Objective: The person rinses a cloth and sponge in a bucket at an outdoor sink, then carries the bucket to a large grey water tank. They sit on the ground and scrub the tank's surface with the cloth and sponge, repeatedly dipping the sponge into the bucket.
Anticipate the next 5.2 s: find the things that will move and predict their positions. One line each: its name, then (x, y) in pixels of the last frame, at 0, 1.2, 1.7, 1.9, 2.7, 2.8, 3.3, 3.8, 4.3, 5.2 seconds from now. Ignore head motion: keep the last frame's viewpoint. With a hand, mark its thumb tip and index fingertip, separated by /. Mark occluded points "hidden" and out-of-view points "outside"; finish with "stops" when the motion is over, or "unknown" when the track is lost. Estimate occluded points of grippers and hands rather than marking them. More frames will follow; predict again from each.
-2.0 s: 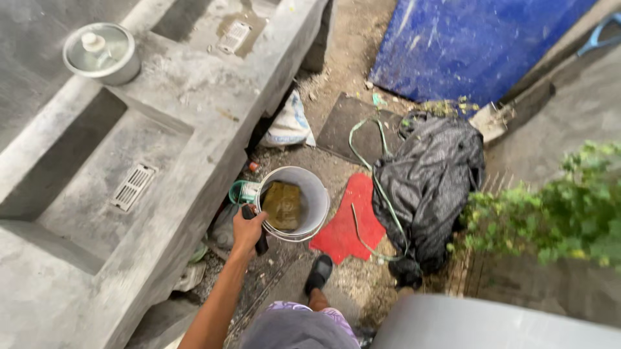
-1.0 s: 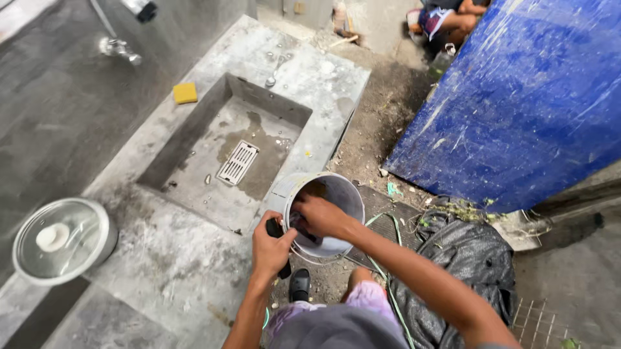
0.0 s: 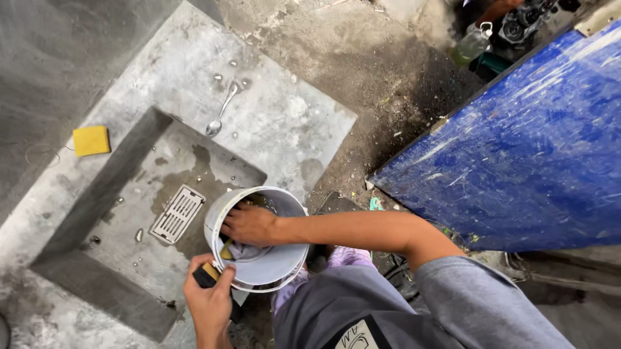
white plastic bucket: (257, 238) (236, 217) (209, 226) (182, 240) (146, 258) (141, 259) (135, 257) (164, 222) stops
grey cloth: (246, 250) (249, 233) (229, 239) (222, 215) (205, 222) (198, 222) (192, 223) (235, 160) (206, 184) (165, 229)
mustard-yellow wet rag: hidden hidden hidden (222, 191) (223, 228) (213, 230) (218, 241) (248, 182) (227, 200) hidden
black and yellow sponge: (210, 274) (206, 242) (196, 258) (192, 272) (195, 263) (193, 264) (161, 270) (180, 268) (169, 284) (175, 217)
left hand: (231, 266)/(220, 263) (192, 227)/(182, 227) (191, 228)/(180, 237) (182, 238)/(167, 251) (194, 242)/(173, 245) (198, 243)/(176, 244) (154, 248)/(135, 254) (142, 241)/(138, 249) (125, 271)/(121, 269) outside
right hand: (240, 235)/(224, 225) (218, 214)/(217, 210) (224, 212)/(217, 203) (216, 199)/(221, 191) (179, 223)/(178, 228) (167, 224)/(167, 234) (172, 216)/(174, 217) (214, 158)/(216, 160) (182, 188)/(186, 189) (339, 131)/(338, 135)

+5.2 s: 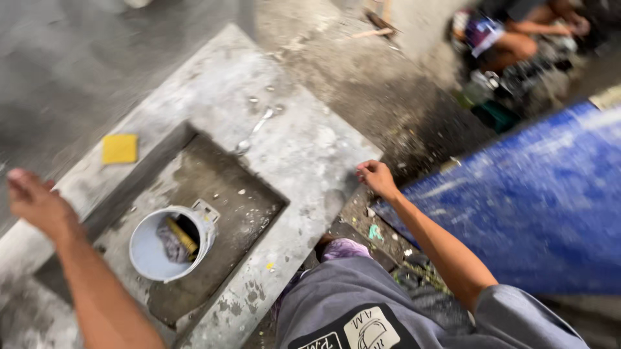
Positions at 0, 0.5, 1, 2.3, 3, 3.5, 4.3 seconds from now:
right hand: (356, 165)/(354, 169) (415, 264)/(413, 274) (404, 239)/(403, 247) (384, 244)/(380, 248) (389, 236)/(385, 238) (393, 243)/(392, 248) (393, 246)/(388, 246)

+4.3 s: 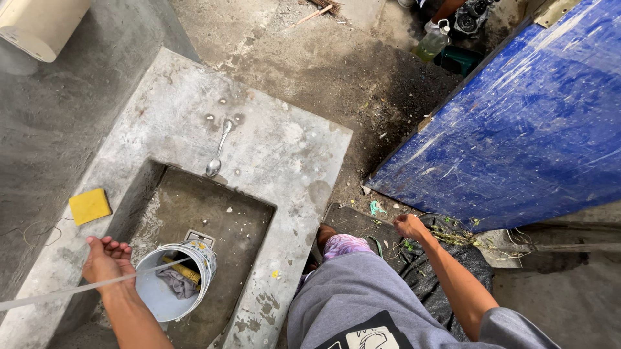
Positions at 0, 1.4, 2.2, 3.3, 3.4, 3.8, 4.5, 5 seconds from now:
white plastic bucket: (173, 280) (171, 277) (172, 250) (167, 258) (167, 258) (167, 261) (171, 256) (175, 256)
left hand: (81, 230)/(106, 235) (204, 240)/(189, 244) (189, 223)/(180, 228) (188, 236)/(175, 240) stops
right hand: (388, 219)/(384, 220) (389, 218)/(386, 222) (327, 97)/(331, 101) (312, 102)/(317, 108) (303, 105)/(305, 105) (219, 193)/(204, 176) (226, 195)/(200, 177) (240, 223)/(228, 214)

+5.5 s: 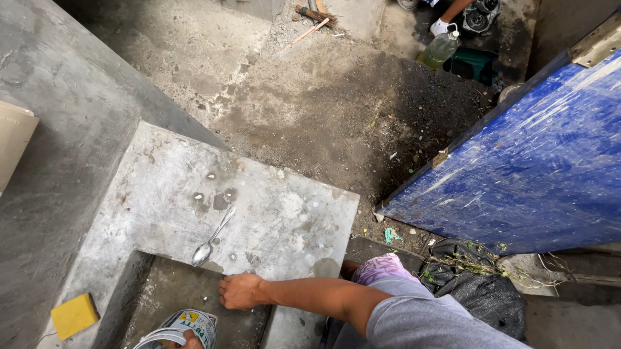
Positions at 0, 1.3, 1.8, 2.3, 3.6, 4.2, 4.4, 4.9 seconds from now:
white plastic bucket: (177, 333) outside outside outside outside outside stops
left hand: (187, 317)/(176, 320) (187, 318)/(176, 319) (178, 332)/(174, 329) (186, 323)/(185, 324) (205, 348)/(198, 348) outside/(177, 346) outside/(169, 345) outside/(167, 346)
right hand: (232, 304)/(226, 295) (230, 300)/(231, 296) (226, 309)/(218, 303) (229, 305)/(226, 298) outside outside outside outside

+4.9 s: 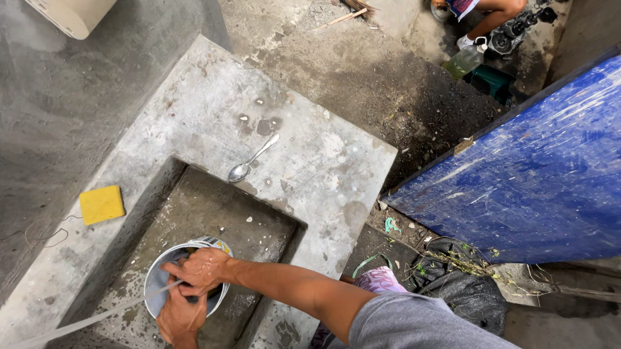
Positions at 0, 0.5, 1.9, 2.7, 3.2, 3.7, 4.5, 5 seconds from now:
left hand: (205, 288)/(171, 271) (206, 287)/(170, 271) (199, 283)/(175, 274) (199, 283)/(175, 274) (197, 283)/(174, 273) (199, 282)/(176, 277) (197, 285)/(181, 281) (197, 285)/(180, 279)
right hand: (163, 297)/(146, 266) (165, 297)/(156, 267) (169, 297)/(181, 277) (171, 299)/(191, 282) (171, 300)/(191, 283) (172, 299)/(189, 282) (179, 294)/(192, 284) (178, 293)/(193, 283)

